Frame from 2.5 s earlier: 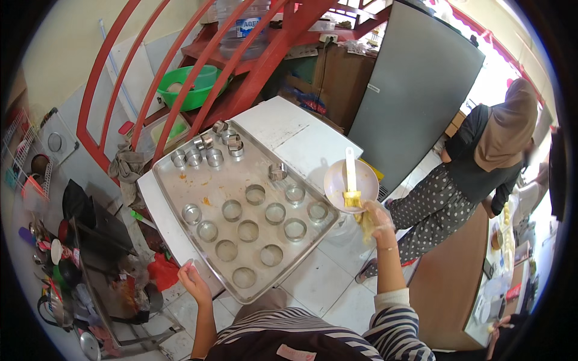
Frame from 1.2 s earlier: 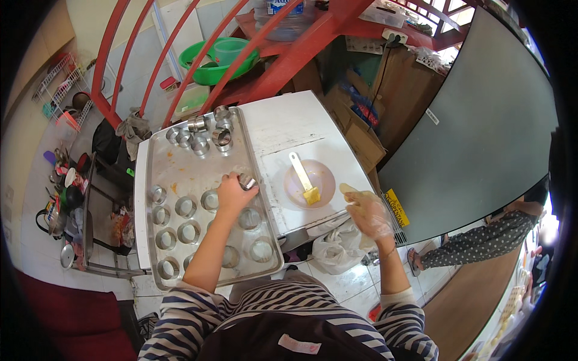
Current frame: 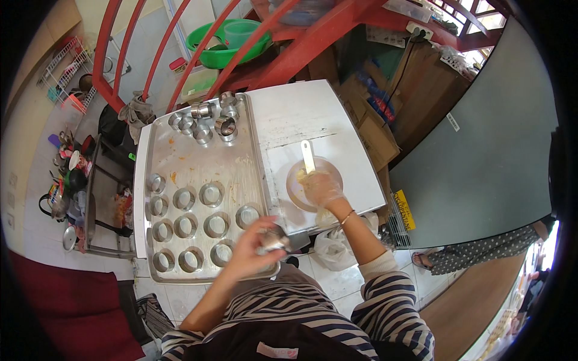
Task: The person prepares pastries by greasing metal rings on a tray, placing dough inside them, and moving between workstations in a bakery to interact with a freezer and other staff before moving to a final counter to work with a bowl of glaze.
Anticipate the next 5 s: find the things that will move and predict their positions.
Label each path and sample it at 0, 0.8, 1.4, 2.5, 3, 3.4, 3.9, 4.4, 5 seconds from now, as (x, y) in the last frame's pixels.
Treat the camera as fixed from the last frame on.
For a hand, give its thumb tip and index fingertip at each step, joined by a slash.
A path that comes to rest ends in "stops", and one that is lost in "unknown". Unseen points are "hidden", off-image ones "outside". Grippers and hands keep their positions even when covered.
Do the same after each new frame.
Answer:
pastry brush with yellow bristles: (309, 161) (322, 163) (333, 168) (320, 170) stops
metal pastry ring: (274, 240) (299, 232) (295, 214) (276, 232) (252, 307) (262, 353) outside outside outside
left hand: (283, 253)/(277, 227) (306, 244)/(299, 222) (302, 224)/(293, 199) (280, 251)/(283, 204) (253, 304)/(273, 283) (260, 339)/(285, 339) outside outside outside
right hand: (306, 184)/(303, 185) (307, 182)/(304, 181) (304, 181)/(304, 174) (308, 251)/(294, 238) (280, 321)/(270, 309) (295, 350)/(295, 338) outside outside outside

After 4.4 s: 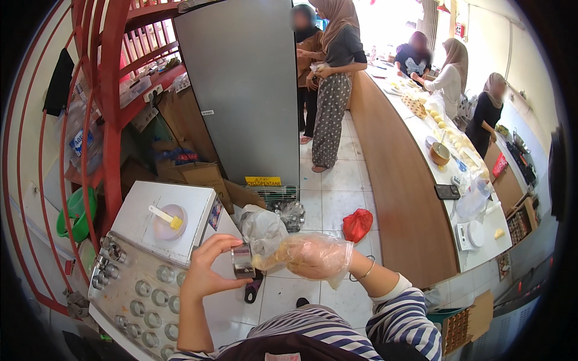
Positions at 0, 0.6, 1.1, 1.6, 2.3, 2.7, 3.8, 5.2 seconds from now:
metal pastry ring: (242, 261) (255, 264) (256, 258) (248, 255) (213, 265) hidden hidden hidden
left hand: (249, 278)/(241, 245) (260, 280)/(252, 246) (260, 275)/(255, 241) (256, 274)/(249, 240) (221, 280)/(201, 244) (93, 279)/(85, 264) (81, 278)/(71, 269) (80, 305)/(70, 296)
right hand: (290, 265)/(277, 259) (286, 266)/(267, 259) (286, 254)/(277, 251) (282, 258)/(266, 253) (291, 273)/(285, 271) (302, 267)/(289, 262) (303, 264)/(284, 259) (335, 244)/(327, 238)

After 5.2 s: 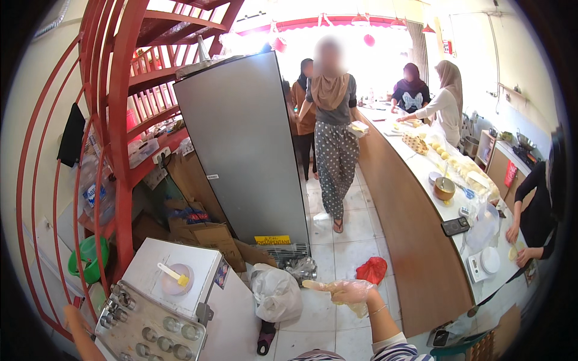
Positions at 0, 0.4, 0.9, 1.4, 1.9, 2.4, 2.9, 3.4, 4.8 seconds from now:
metal pastry ring: hidden hidden hidden (195, 290) (206, 297) (214, 315) (204, 330) (176, 353) (168, 314)
left hand: (85, 337)/(75, 328) (84, 334)/(75, 323) (85, 331)/(76, 317) (207, 310)/(187, 274) (215, 315)/(199, 281) (222, 330)/(209, 301) (215, 343)/(199, 317) outside/(165, 340) (172, 325)/(164, 305)
right hand: (334, 301)/(327, 294) (338, 305)/(325, 295) (333, 313)/(318, 302) (267, 307)/(258, 299) (245, 306)/(225, 295) (251, 330)/(228, 323) (247, 334)/(230, 333) (215, 354)/(193, 351) outside

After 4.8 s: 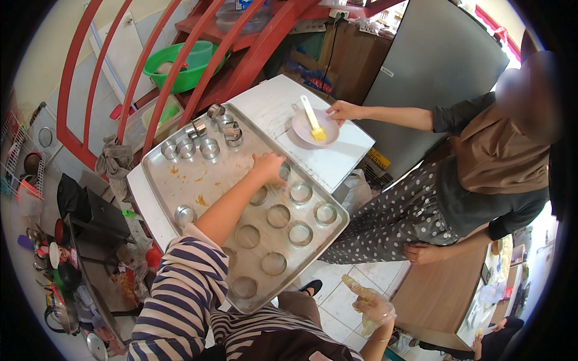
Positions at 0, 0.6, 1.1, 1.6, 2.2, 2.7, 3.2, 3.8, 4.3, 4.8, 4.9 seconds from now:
large metal baking tray: (246, 203) (246, 203) (238, 207) (242, 222) (235, 229) (236, 249) (289, 330) outside outside (319, 357) (316, 360)
pale pink bowl: (315, 127) (315, 127) (315, 127) (315, 127) (216, 207) (228, 232) (294, 313) outside outside outside outside
pastry brush with yellow bristles: (312, 119) (312, 119) (312, 119) (312, 119) (216, 193) (225, 217) (296, 296) outside outside outside outside
metal pastry ring: (282, 171) (279, 172) (279, 172) (279, 172) (286, 192) (294, 215) (361, 316) hidden hidden hidden hidden
left hand: (283, 187)/(283, 159) (170, 239)/(168, 240) (193, 238)/(191, 247) (201, 262)/(195, 267) (143, 194)/(146, 204) (142, 217)/(144, 221) (184, 283)/(183, 286) (286, 350)/(282, 349) (292, 345)/(286, 343) (279, 328)/(273, 324) (278, 330)/(271, 324)
right hand: (357, 307)/(354, 290) (348, 309)/(345, 293) (347, 325)/(343, 313) (325, 297)/(323, 282) (311, 284)/(310, 279) (322, 311)/(320, 307) unknown

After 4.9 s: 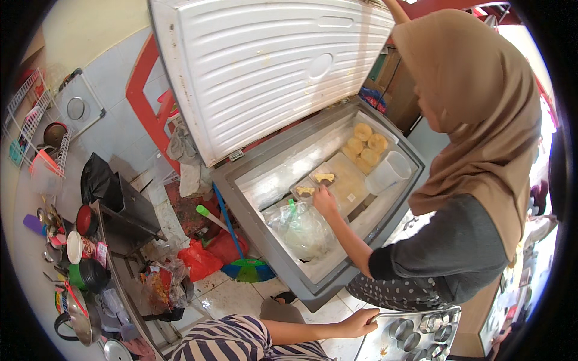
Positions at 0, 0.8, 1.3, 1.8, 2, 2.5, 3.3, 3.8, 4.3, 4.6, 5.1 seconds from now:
large metal baking tray: (406, 345) outside outside outside outside outside outside outside stops
left hand: (377, 323)/(371, 319) (366, 345)/(371, 343) (362, 340)/(367, 339) (356, 343)/(362, 340) (354, 343)/(360, 339) (356, 352)/(356, 352) stops

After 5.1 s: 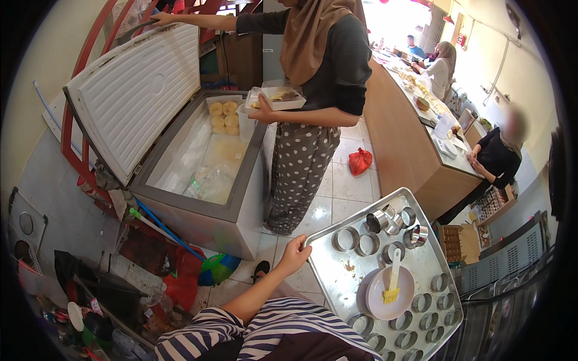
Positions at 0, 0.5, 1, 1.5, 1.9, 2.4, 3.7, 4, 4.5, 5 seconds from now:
large metal baking tray: (388, 281) (389, 281) (388, 281) (370, 266) (324, 236) (267, 202) (226, 159) (226, 156) (220, 156) (220, 156)
pale pink bowl: (389, 292) (391, 293) (390, 292) (377, 276) (322, 238) (250, 191) (200, 130) stops
pastry brush with yellow bristles: (394, 276) (395, 276) (395, 276) (378, 259) (318, 222) (246, 181) (198, 128) stops
metal pastry ring: (439, 282) (439, 285) (439, 285) (426, 255) (379, 210) (305, 163) (241, 113) stops
left hand: (311, 247)/(311, 248) (313, 245)/(312, 247) (312, 246)/(314, 244) (279, 246)/(279, 244) (222, 231)/(224, 228) (172, 209)/(173, 208) (170, 184)/(167, 186) (178, 186)/(176, 187) (164, 154)/(163, 159) (164, 155)/(166, 159)
right hand: outside outside (418, 358)/(413, 358) (420, 339)/(414, 340) (405, 297)/(402, 300) (361, 244)/(360, 243) (281, 161)/(282, 161) (277, 160)/(280, 158) (332, 179)/(344, 183) (337, 225)/(349, 231)

